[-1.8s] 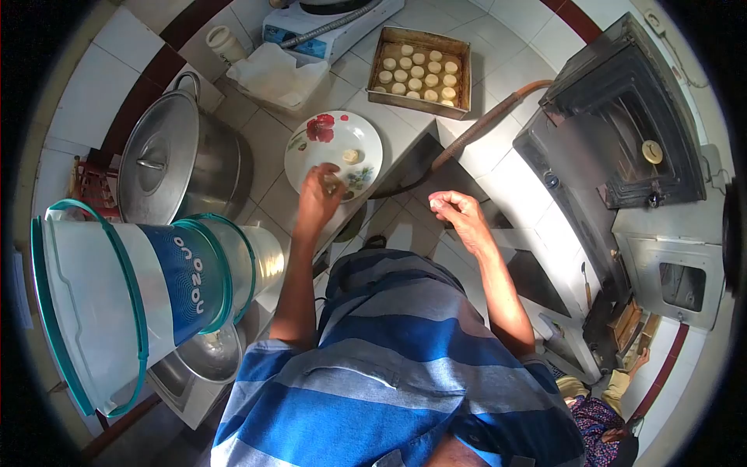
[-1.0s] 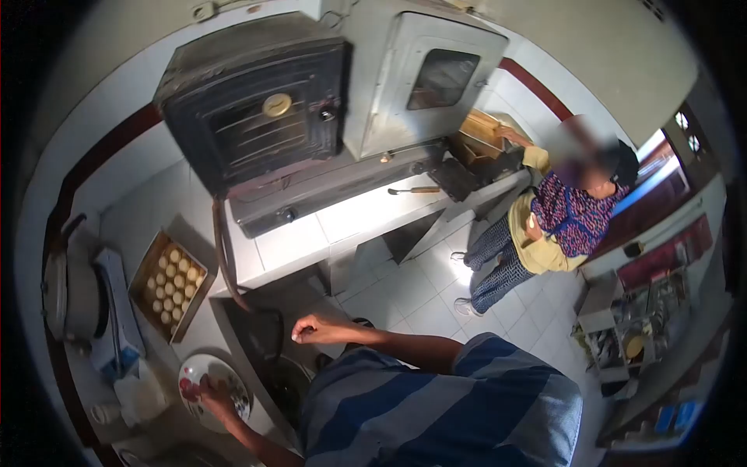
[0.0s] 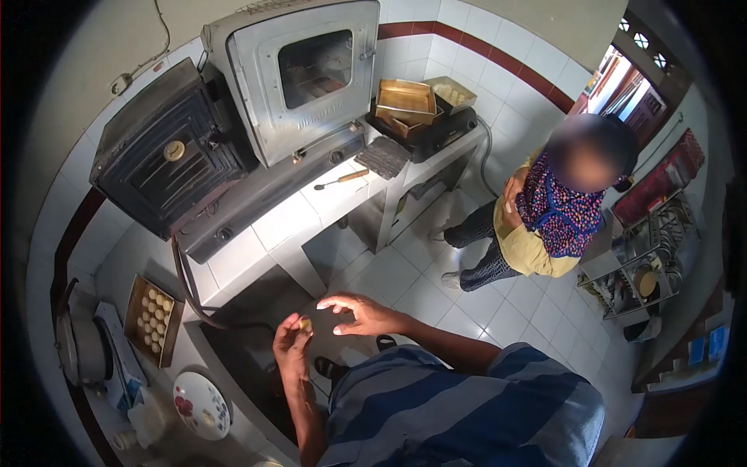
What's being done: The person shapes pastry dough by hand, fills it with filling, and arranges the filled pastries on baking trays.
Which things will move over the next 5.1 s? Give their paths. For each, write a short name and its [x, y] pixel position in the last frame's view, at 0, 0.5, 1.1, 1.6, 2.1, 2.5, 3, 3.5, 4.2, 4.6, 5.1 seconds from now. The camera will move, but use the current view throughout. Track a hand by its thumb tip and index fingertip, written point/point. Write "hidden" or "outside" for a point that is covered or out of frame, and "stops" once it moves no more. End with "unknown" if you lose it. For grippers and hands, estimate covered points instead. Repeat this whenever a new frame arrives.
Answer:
small round pale dough piece: [305, 325] [393, 297] [419, 271] [399, 279] [399, 285] [394, 280] [398, 284] [395, 282] [394, 275] [403, 273] [402, 272]
left hand: [307, 329]/[296, 317] [392, 300]/[374, 273] [406, 273]/[405, 264] [386, 281]/[389, 272] [385, 286]/[392, 280] [383, 283]/[383, 274] [385, 287]/[386, 280] [388, 284]/[385, 278] [393, 281]/[385, 269] [404, 286]/[392, 267] [403, 285]/[395, 270]
right hand: [337, 333]/[322, 309] [398, 314]/[388, 287] [416, 283]/[415, 257] [403, 286]/[399, 254] [405, 286]/[401, 260] [408, 279]/[404, 259] [413, 292]/[403, 279] [412, 292]/[396, 277] [411, 279]/[407, 253] [409, 277]/[402, 253] [407, 269]/[400, 254]

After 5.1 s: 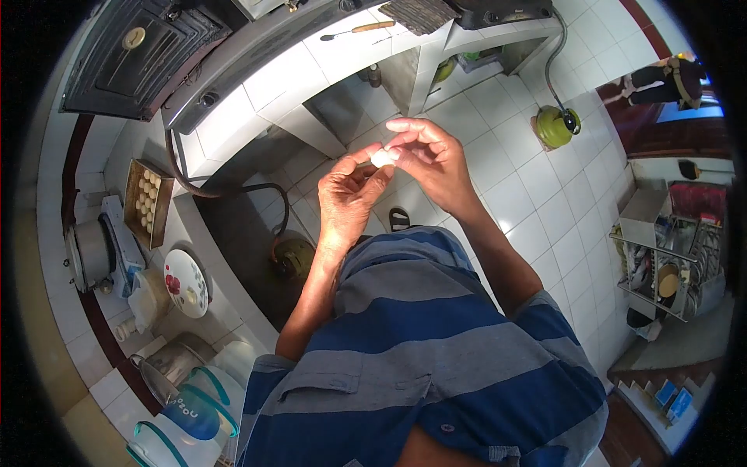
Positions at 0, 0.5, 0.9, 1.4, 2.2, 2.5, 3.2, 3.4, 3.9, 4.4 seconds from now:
left hand: [387, 174]/[380, 151] [368, 157]/[373, 144] [364, 158]/[370, 146] [370, 164]/[373, 144] [369, 171]/[374, 155] [367, 173]/[372, 155] [370, 174]/[373, 156] [370, 176]/[374, 158] [371, 174]/[375, 157] [368, 170]/[373, 153]
right hand: [393, 154]/[387, 129] [398, 166]/[395, 144] [404, 180]/[393, 163] [395, 180]/[395, 146] [390, 187]/[394, 143] [394, 187]/[393, 162] [391, 179]/[394, 150] [396, 177]/[396, 145] [395, 171]/[396, 140] [397, 179]/[399, 148]

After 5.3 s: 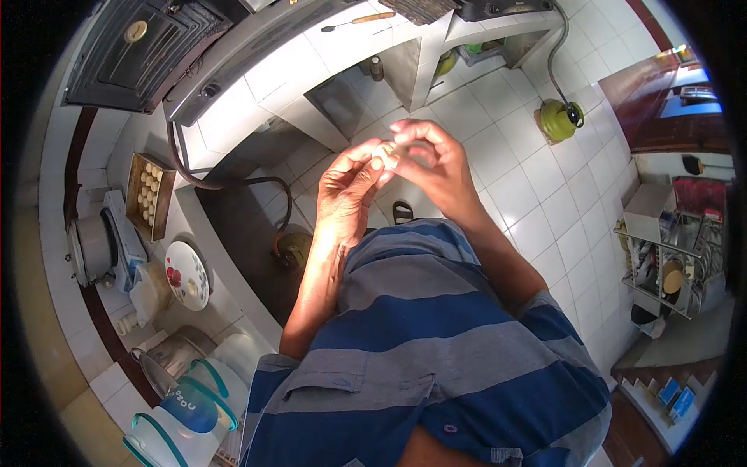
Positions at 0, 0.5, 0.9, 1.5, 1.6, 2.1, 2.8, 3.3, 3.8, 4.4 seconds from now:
small round pale dough piece: [389, 154] [384, 165] [383, 167] [387, 167] [388, 164] [385, 169] [362, 178] [320, 186] [239, 197] [155, 229]
left hand: [376, 162]/[376, 143] [379, 169]/[374, 145] [372, 171]/[372, 153] [376, 172]/[375, 154] [376, 169]/[375, 152] [369, 169]/[378, 153] [338, 175]/[348, 160] [304, 189]/[310, 174] [229, 201]/[237, 188] [157, 234]/[156, 218]
right hand: [393, 160]/[394, 137] [391, 179]/[390, 137] [395, 175]/[395, 135] [399, 164]/[394, 136] [400, 161]/[395, 134] [391, 175]/[394, 134] [366, 176]/[360, 163] [320, 186]/[321, 176] [238, 196]/[236, 190] [153, 230]/[150, 220]

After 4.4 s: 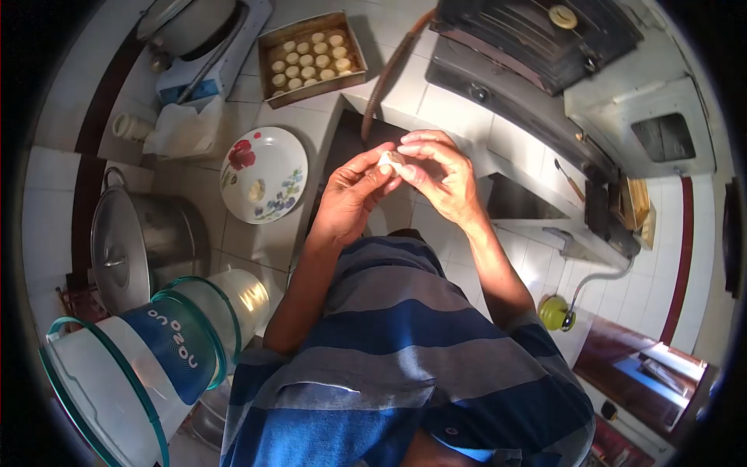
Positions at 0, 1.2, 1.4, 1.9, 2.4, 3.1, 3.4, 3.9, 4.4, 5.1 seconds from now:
small round pale dough piece: [391, 162] [319, 123] [299, 131] [270, 167] [247, 216] [274, 192] [269, 193] [245, 179] [243, 180] [239, 191]
left hand: [383, 166]/[390, 146] [309, 123]/[305, 113] [285, 138]/[292, 122] [269, 173]/[269, 162] [248, 219]/[241, 215] [272, 192]/[262, 184] [265, 193]/[258, 185] [240, 188]/[242, 174] [242, 190]/[240, 176] [232, 200]/[233, 187]
right hand: [403, 170]/[404, 151] [328, 135]/[306, 99] [307, 139]/[292, 106] [282, 178]/[260, 143] [254, 181]/[249, 176] [261, 170]/[263, 170] [257, 154]/[259, 158] [251, 176]/[240, 157] [249, 177]/[235, 155] [250, 173]/[234, 169]

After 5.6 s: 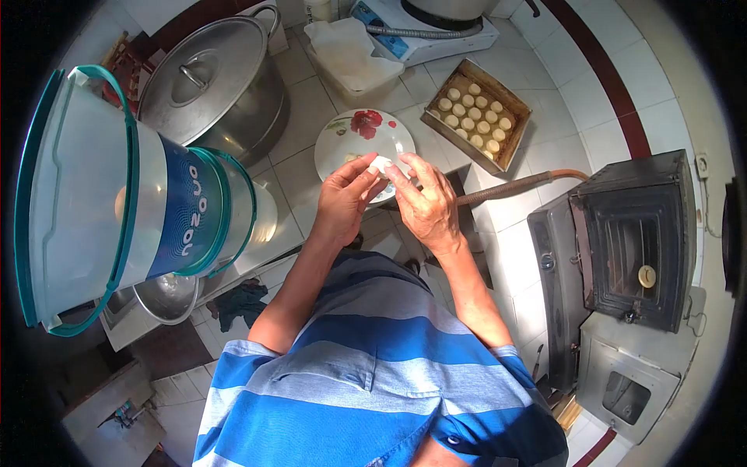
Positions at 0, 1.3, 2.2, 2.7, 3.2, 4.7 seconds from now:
small round pale dough piece: [381, 166] [411, 178] [407, 172] [409, 176] [412, 182] [416, 189]
left hand: [371, 167]/[377, 157] [407, 192]/[410, 162] [390, 170]/[401, 161] [400, 177]/[409, 166] [401, 184]/[410, 171] [412, 187]/[409, 157]
right hand: [403, 187]/[388, 162] [418, 180]/[416, 151] [421, 192]/[414, 173] [419, 183]/[424, 173] [425, 197]/[426, 181] [414, 203]/[434, 166]

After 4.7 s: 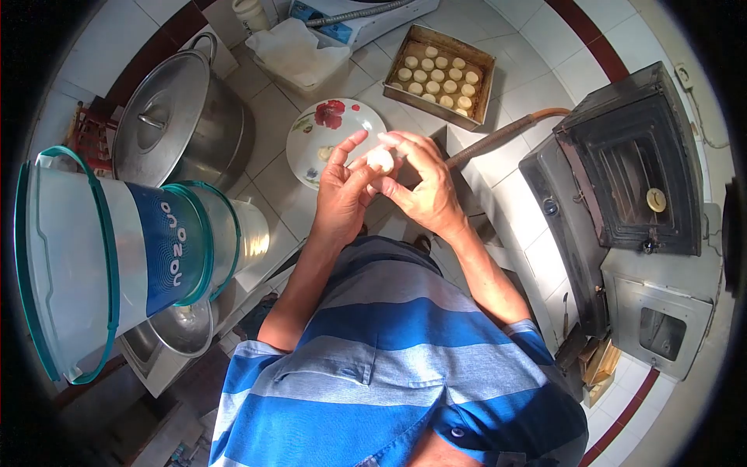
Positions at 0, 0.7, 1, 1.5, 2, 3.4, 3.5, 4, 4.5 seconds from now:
small round pale dough piece: [379, 162] [384, 160] [389, 161] [396, 162] [391, 178] [393, 162] [393, 163] [396, 163] [398, 159]
left hand: [374, 162]/[366, 133] [369, 162]/[377, 146] [376, 163]/[384, 149] [380, 165]/[388, 150] [384, 170]/[384, 153] [379, 163]/[387, 151] stops
right hand: [380, 177]/[390, 134] [384, 164]/[388, 131] [389, 160]/[393, 129] [397, 172]/[402, 124] [395, 195]/[389, 139] [406, 167]/[405, 156] [404, 171]/[403, 161] [402, 171]/[399, 161] [409, 163]/[409, 154]

